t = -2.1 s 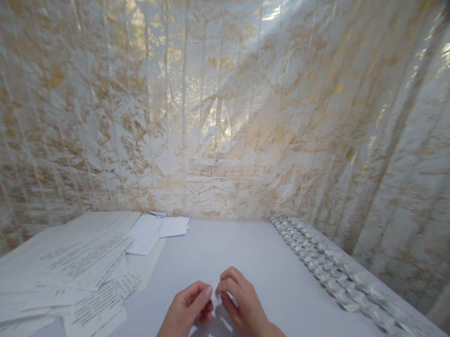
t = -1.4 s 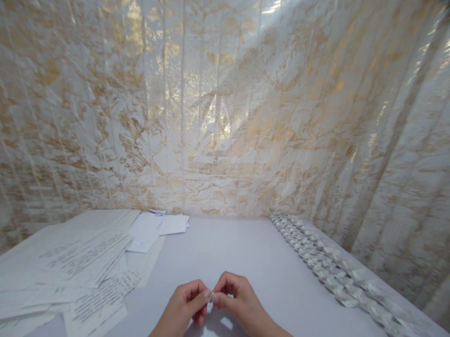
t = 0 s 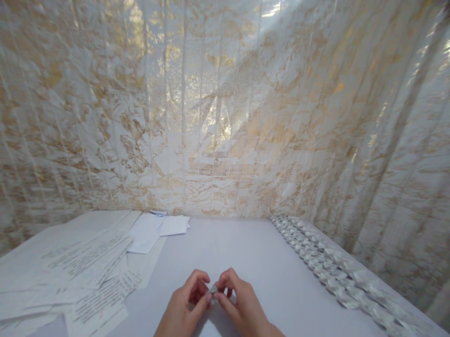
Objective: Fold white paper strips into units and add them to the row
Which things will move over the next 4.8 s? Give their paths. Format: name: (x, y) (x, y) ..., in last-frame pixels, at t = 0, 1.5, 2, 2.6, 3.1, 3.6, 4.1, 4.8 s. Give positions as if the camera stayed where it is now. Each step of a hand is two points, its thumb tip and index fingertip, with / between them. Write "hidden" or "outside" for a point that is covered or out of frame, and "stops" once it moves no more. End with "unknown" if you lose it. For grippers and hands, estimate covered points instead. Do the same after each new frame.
small folded paper unit: (213, 292) (211, 291) (213, 287) (213, 290) (211, 294) (209, 297) stops
left hand: (213, 293)/(210, 293) (211, 285)/(210, 300) (212, 284)/(212, 299) (210, 293)/(212, 291) (206, 296)/(208, 289) (203, 287)/(206, 290) (204, 297)/(209, 290) (204, 300)/(211, 291)
right hand: (216, 297)/(216, 292) (211, 291)/(214, 298) (216, 288)/(217, 295) (221, 293)/(217, 283) (222, 299)/(215, 283) (221, 299)/(210, 284) (221, 306)/(209, 288) (215, 294)/(211, 294)

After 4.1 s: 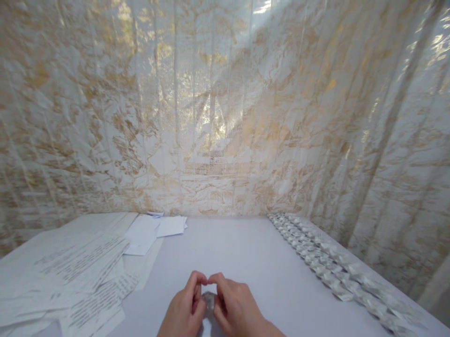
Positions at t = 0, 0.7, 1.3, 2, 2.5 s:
right hand: (219, 304)/(206, 287) (213, 292)/(209, 293) (234, 307)/(237, 308) (351, 298)/(350, 306) (346, 292)/(343, 298)

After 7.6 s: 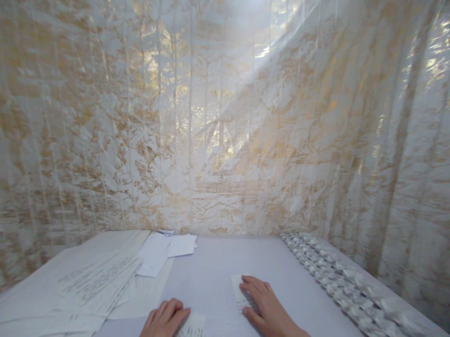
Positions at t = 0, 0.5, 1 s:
printed white paper strip: (240, 293) (240, 293) (238, 306)
right hand: (247, 312)/(239, 291) (248, 312)/(238, 292) outside/(234, 298)

